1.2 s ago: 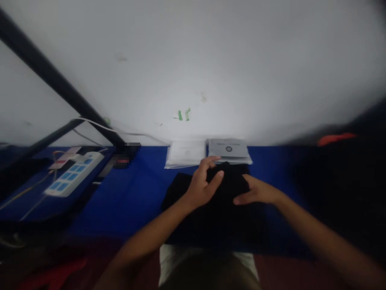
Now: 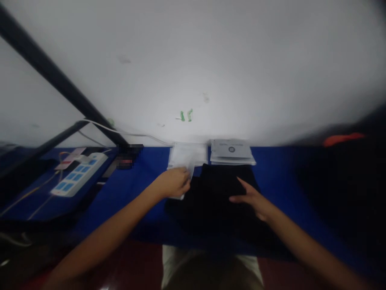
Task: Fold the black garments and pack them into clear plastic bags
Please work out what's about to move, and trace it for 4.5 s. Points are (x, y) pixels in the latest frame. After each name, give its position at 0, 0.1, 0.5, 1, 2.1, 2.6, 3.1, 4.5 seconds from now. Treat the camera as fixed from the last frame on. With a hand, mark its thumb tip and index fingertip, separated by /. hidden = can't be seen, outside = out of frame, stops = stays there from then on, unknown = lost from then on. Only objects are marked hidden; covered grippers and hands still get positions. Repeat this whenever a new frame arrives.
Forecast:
black garment: (226, 193) (224, 192) (222, 192) (219, 196) (220, 190) (222, 192) hidden hidden
frosted plastic bag with logo: (184, 172) (186, 178) (195, 188) (200, 186) (206, 179) (207, 181) (209, 187) (231, 174)
left hand: (189, 182)/(185, 183) (196, 190)/(190, 191) (204, 188)/(197, 195) (214, 204)/(205, 207) (210, 209)/(212, 208) (213, 208)/(224, 204) (229, 220)/(232, 221) (223, 186)/(223, 180)
right hand: (231, 199)/(226, 176) (228, 198)/(223, 176) (223, 200)/(221, 184) (217, 208)/(210, 194) (218, 181)/(215, 169) (215, 190)/(212, 179) (210, 185)/(210, 176) (230, 170)/(223, 170)

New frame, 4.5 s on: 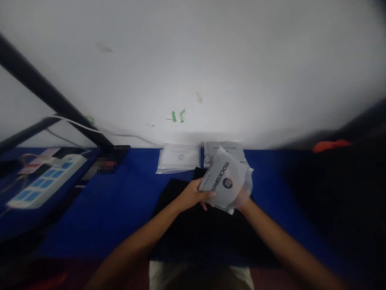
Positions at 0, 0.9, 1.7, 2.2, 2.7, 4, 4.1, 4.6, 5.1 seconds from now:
frosted plastic bag with logo: (226, 181) (216, 172) (218, 169) (219, 172) (218, 173) (222, 152) (222, 152) (222, 154) (227, 153)
left hand: (216, 194)/(216, 187) (211, 186)/(212, 176) (208, 185)/(208, 186) (208, 186)/(206, 196) (208, 187)/(197, 199) (221, 211)/(214, 213) (221, 215)/(216, 214) (221, 220)/(218, 217) (174, 245)/(178, 238)
right hand: (224, 176)/(216, 175) (217, 185)/(214, 175) (212, 197)/(209, 194) (214, 198)/(211, 196) (219, 196)/(213, 193) (225, 159)/(222, 147) (215, 163)/(214, 145) (210, 166)/(210, 149) (224, 202)/(219, 185)

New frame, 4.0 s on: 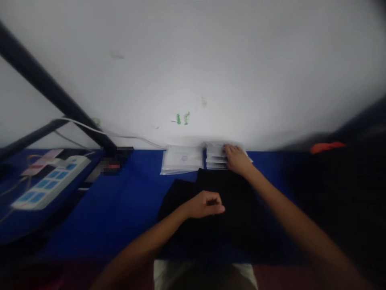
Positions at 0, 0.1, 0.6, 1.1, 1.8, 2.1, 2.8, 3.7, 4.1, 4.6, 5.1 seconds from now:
black garment: (211, 222) (211, 222) (211, 222) (211, 222) (217, 231) (220, 218) (222, 199) (222, 217) (206, 214) (220, 212) (237, 212)
left hand: (226, 210)/(219, 211) (226, 213)/(221, 212) (226, 218)/(222, 216) (181, 243)/(184, 236) (174, 233)/(180, 231) (177, 198)/(180, 196) (202, 183)/(203, 178) (185, 218)/(191, 219) (164, 207)/(164, 202) (204, 204)/(204, 198) (225, 205)/(217, 185)
right hand: (228, 160)/(224, 148) (218, 163)/(217, 147) (213, 167)/(213, 150) (228, 201)/(223, 184) (269, 254)/(263, 251) (260, 206)/(259, 204) (244, 181)/(241, 177) (254, 222)/(254, 225) (236, 208)/(237, 212) (232, 201)/(230, 199) (264, 220)/(258, 208)

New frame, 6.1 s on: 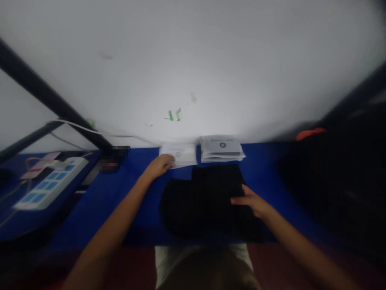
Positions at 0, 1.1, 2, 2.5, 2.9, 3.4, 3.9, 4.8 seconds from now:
black garment: (222, 200) (229, 191) (233, 192) (228, 193) (228, 192) (224, 196) (231, 214) (219, 207)
frosted plastic bag with logo: (179, 154) (192, 173) (196, 180) (194, 192) (193, 202) (192, 204) (193, 218) (185, 195)
left hand: (174, 164)/(175, 161) (194, 193)/(192, 194) (217, 198)/(208, 197) (223, 204)/(207, 200) (226, 219)/(209, 206) (226, 218)/(209, 207) (231, 226)/(215, 216) (209, 235)/(208, 222)
right hand: (230, 201)/(228, 188) (233, 191)/(231, 181) (237, 188)/(234, 178) (232, 188)/(227, 179) (231, 184)/(229, 176) (227, 196)/(223, 187) (223, 210)/(217, 203) (212, 195)/(213, 189)

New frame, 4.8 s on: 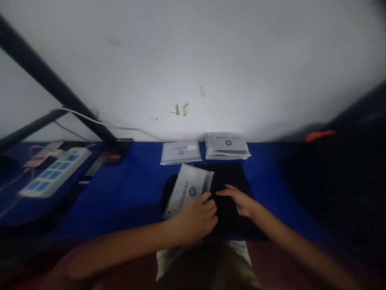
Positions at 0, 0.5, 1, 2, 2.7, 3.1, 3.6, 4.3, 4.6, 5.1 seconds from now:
black garment: (223, 205) (221, 202) (211, 200) (212, 195) (212, 193) (214, 188) (214, 190) (212, 188) (211, 190) (208, 187)
frosted plastic bag with logo: (189, 192) (189, 189) (184, 182) (182, 185) (184, 181) (191, 174) (192, 172) (191, 172) (190, 174) (194, 172)
left hand: (212, 232)/(212, 219) (204, 214)/(196, 210) (192, 209)/(188, 209) (201, 211)/(195, 206) (198, 206)/(194, 206) (198, 201)/(194, 199) (199, 203)/(198, 196) (197, 194)/(196, 190) (195, 195)/(196, 194) (195, 198)/(193, 196)
right hand: (216, 193)/(217, 187) (216, 188)/(218, 184) (210, 203)/(205, 186) (208, 188)/(208, 180) (209, 182)/(207, 175) (218, 188)/(211, 173) (217, 184)/(214, 174) (213, 180)/(211, 174) (208, 184)/(207, 179) (203, 175)/(201, 168)

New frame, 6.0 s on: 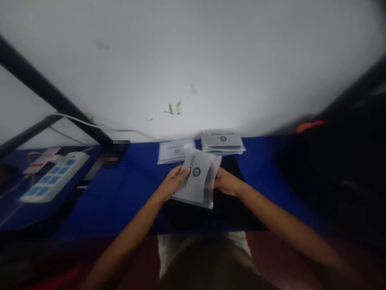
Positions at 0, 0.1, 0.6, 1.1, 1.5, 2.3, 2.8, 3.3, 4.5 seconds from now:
frosted plastic bag with logo: (197, 178) (201, 176) (205, 183) (210, 176) (199, 175) (203, 172) (198, 174) (199, 180) (221, 140)
left hand: (190, 168)/(191, 166) (196, 171)/(196, 167) (199, 180)/(197, 168) (206, 185)/(206, 179) (196, 181)/(196, 174) (206, 188)/(205, 201) (207, 186)/(200, 199) (209, 196)/(200, 211) (192, 230)/(199, 200)
right hand: (204, 186)/(198, 168) (200, 181)/(197, 166) (207, 175)/(202, 176) (209, 164)/(202, 171) (226, 190)/(220, 174) (214, 197)/(207, 195) (220, 182)/(217, 181) (225, 169)/(224, 169) (211, 148)/(212, 133)

